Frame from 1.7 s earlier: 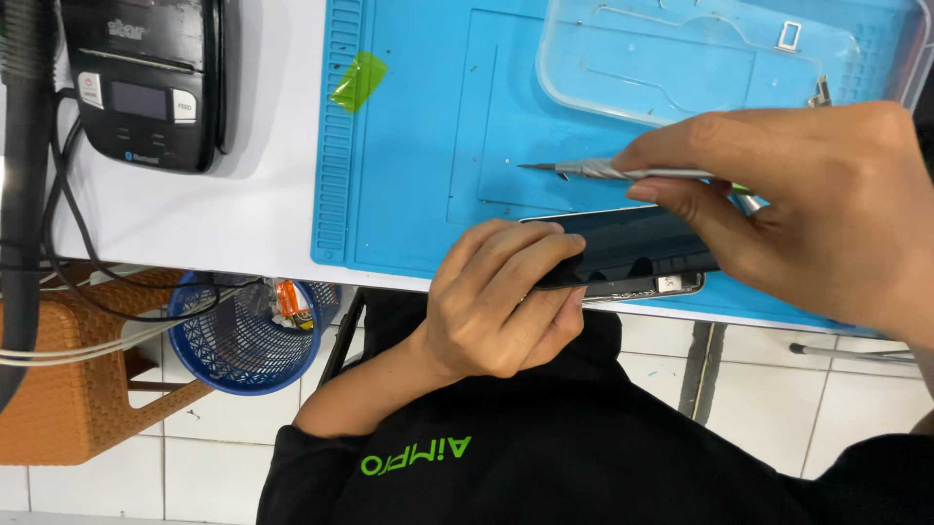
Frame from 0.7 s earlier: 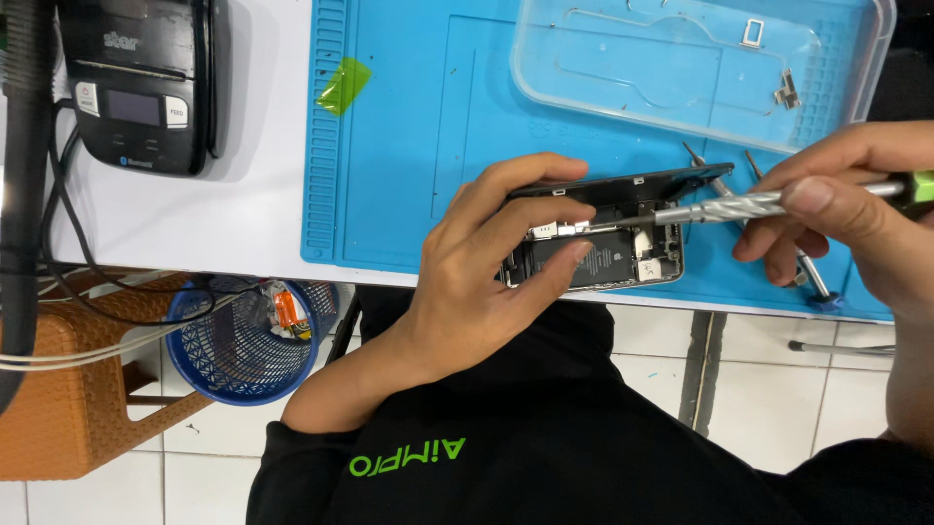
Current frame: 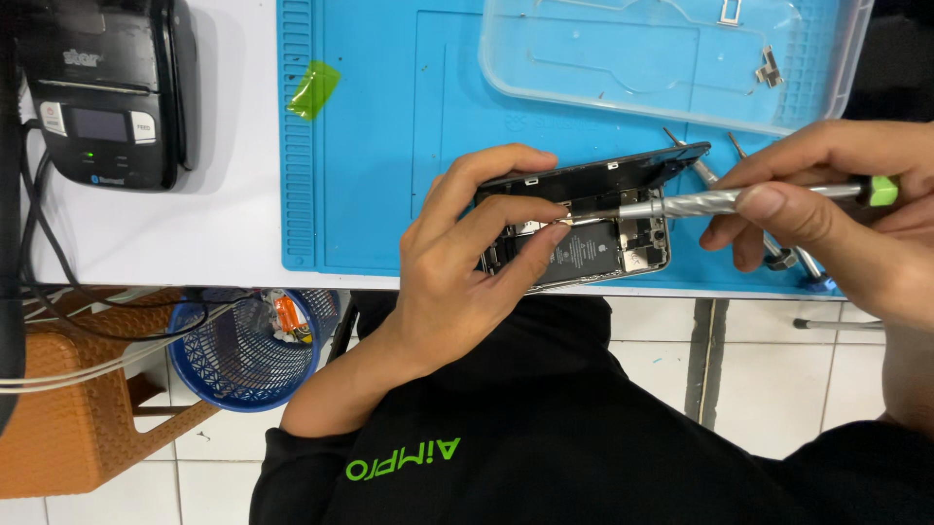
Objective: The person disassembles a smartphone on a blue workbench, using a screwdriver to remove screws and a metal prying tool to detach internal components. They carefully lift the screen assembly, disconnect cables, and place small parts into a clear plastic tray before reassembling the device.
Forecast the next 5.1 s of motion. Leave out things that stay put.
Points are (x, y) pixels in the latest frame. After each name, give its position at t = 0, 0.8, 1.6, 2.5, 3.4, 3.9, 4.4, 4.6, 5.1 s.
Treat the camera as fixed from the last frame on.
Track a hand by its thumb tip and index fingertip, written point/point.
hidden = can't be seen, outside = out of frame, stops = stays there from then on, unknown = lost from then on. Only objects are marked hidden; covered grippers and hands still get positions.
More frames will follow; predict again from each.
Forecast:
silver screwdriver with green cap: (737, 201) (733, 206) (761, 223) (759, 252) (720, 255) (724, 256) (727, 257) (862, 237) (699, 148)
left hand: (556, 220)/(557, 213) (560, 224)/(555, 218) (566, 222)/(566, 199) (551, 214)/(560, 206) (553, 217)/(559, 206) (553, 217)/(560, 210) (551, 225)/(557, 218) (551, 230)/(555, 226) (537, 270)/(526, 279)
right hand: (743, 196)/(715, 196) (746, 201)/(716, 196) (792, 233)/(753, 223) (760, 281)/(746, 258) (707, 301)/(718, 233) (707, 265)/(767, 261) (728, 294)/(740, 252) (824, 290)/(817, 237) (701, 174)/(693, 129)

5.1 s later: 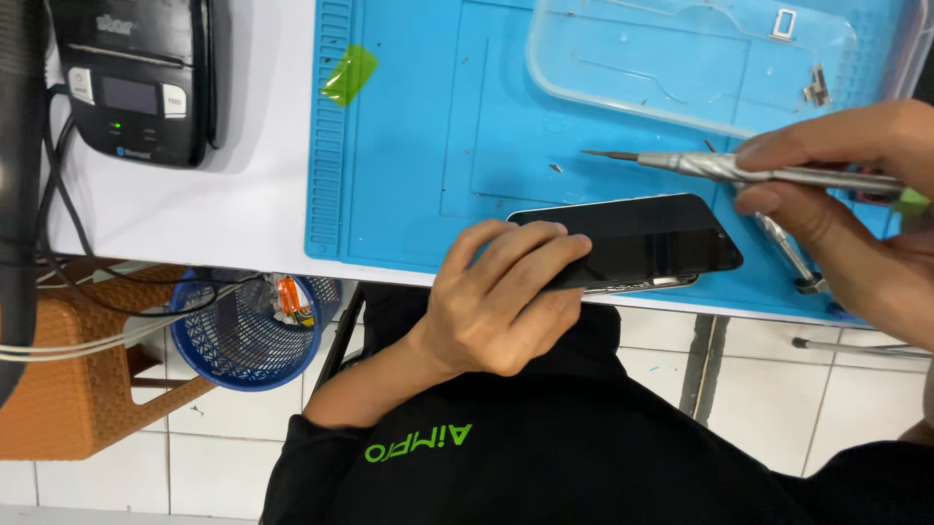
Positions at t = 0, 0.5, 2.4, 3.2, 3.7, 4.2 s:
opened black smartphone: (616, 245) (602, 254) (634, 244) (645, 249) (619, 244) (612, 247)
silver screwdriver with green cap: (752, 171) (584, 161) hidden (875, 45) (833, 211) (780, 206)
left hand: (579, 284)/(562, 291) (582, 311)/(547, 306) (598, 295)/(573, 286) (595, 256)/(599, 242) (590, 237)/(611, 222) (599, 241)/(607, 232)
right hand: (751, 197)/(747, 149) (590, 183)/(578, 157) unknown

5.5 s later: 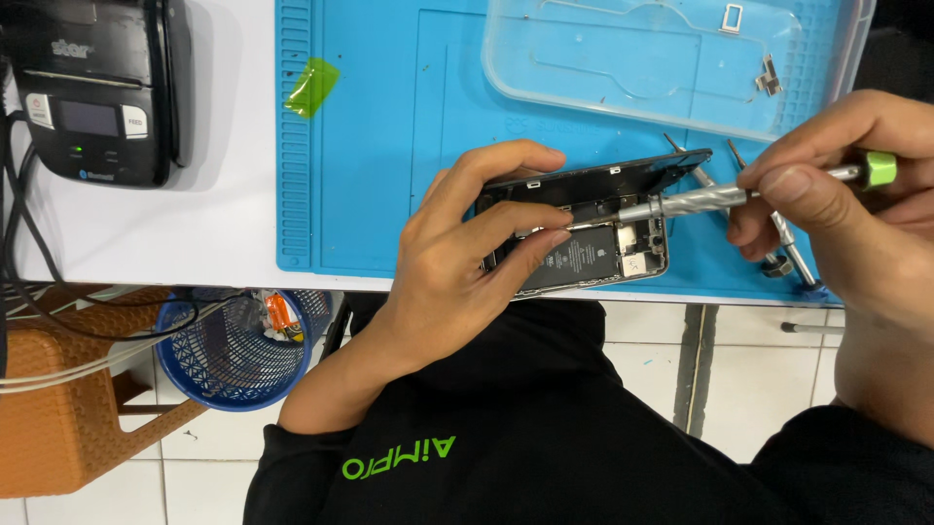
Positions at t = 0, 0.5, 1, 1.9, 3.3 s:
silver screwdriver with green cap: (730, 195) (786, 266) (758, 276) (704, 277) (720, 284)
left hand: (560, 226)/(565, 218) (559, 225)/(567, 199) (552, 225)/(562, 210) (528, 224)/(554, 215) (474, 243)/(505, 248)
right hand: (771, 172)/(758, 169) (778, 277)/(777, 263) (755, 302)/(749, 276) (681, 329)/(717, 256) (726, 325)/(731, 288)

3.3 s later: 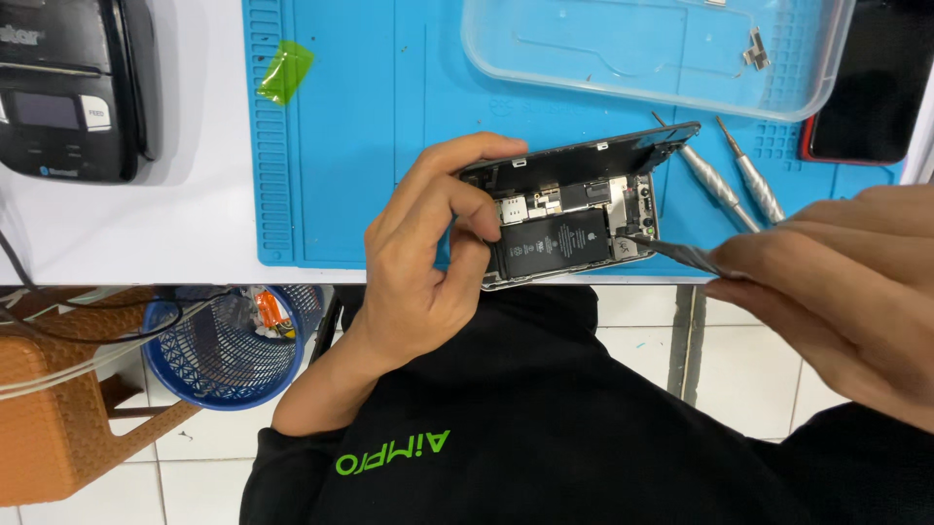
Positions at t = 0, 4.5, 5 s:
opened black smartphone: (562, 216) (574, 244) (549, 239)
silver screwdriver with green cap: (708, 262) (860, 212) (795, 211)
left hand: (457, 229)/(488, 234) (510, 238)/(519, 198) (487, 209)/(496, 168)
right hand: (715, 304)/(719, 266) (865, 231)/(872, 219) (834, 213)/(842, 208)

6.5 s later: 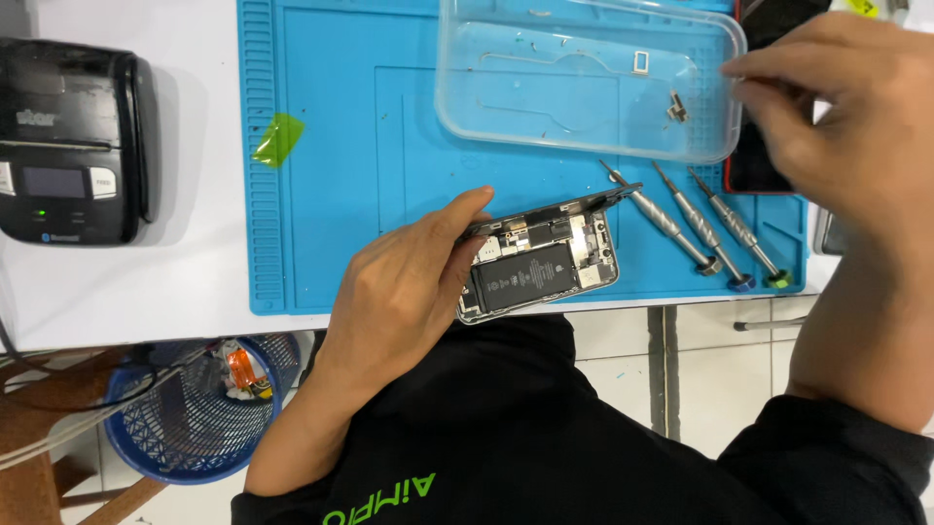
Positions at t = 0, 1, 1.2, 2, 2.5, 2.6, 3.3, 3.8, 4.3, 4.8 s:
opened black smartphone: (537, 260) (523, 260) (525, 259) (536, 262) (521, 259) (520, 261) (511, 259) stops
small metal bracket: (676, 108) (676, 108) (676, 108) (677, 98) (731, 94) (696, 194) (501, 242) stops
right hand: (743, 77)/(729, 64) (504, 375)/(524, 238) (501, 372)/(509, 244) (685, 96)/(700, 87) (759, 98)/(742, 83) (725, 181)/(702, 167) (538, 236)/(501, 248) (531, 231)/(497, 246) (540, 230)/(501, 245) (518, 234)/(503, 245)

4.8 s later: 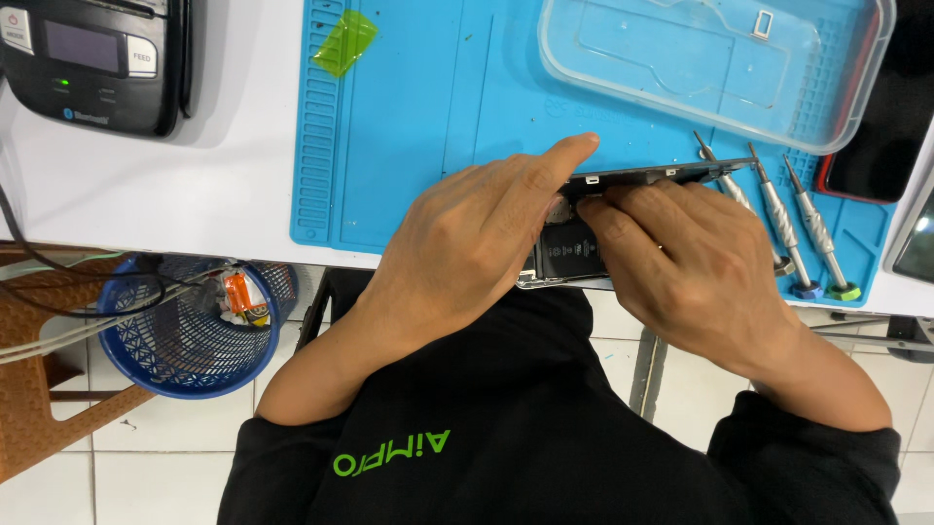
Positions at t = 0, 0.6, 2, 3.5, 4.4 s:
opened black smartphone: (601, 225) (612, 218) (620, 222) (642, 237) (648, 232)
left hand: (548, 188)/(585, 143) (559, 203)/(601, 131) (564, 180)/(601, 154) (560, 208)/(603, 204) (544, 211)/(601, 204)
right hand: (613, 197)/(591, 207) (633, 187)/(611, 201) (619, 206)/(622, 209) (586, 278)/(599, 226) (575, 269)/(607, 243)

